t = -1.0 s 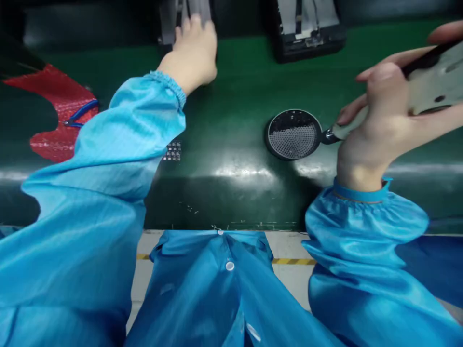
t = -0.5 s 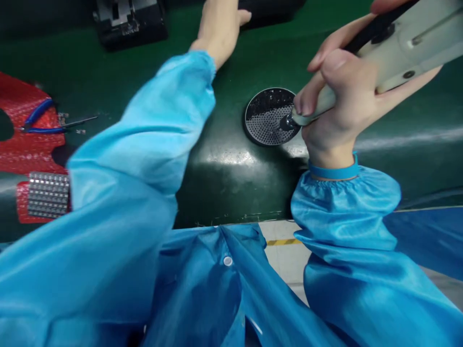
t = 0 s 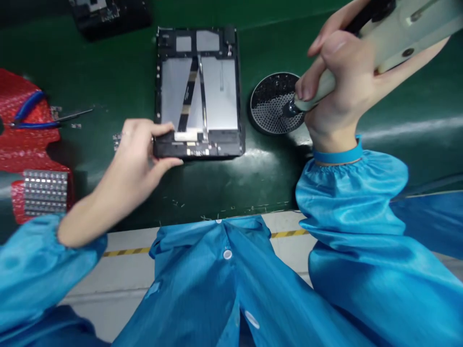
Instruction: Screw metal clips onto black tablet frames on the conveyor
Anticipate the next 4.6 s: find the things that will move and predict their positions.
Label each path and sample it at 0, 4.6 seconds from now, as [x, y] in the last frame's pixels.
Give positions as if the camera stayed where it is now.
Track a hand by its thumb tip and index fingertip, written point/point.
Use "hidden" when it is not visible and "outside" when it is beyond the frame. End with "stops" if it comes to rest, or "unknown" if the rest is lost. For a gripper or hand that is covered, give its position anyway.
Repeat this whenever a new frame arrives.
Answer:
black tablet frame: [199, 93] [176, 117]
left hand: [173, 158]/[173, 128] [186, 156]/[179, 139]

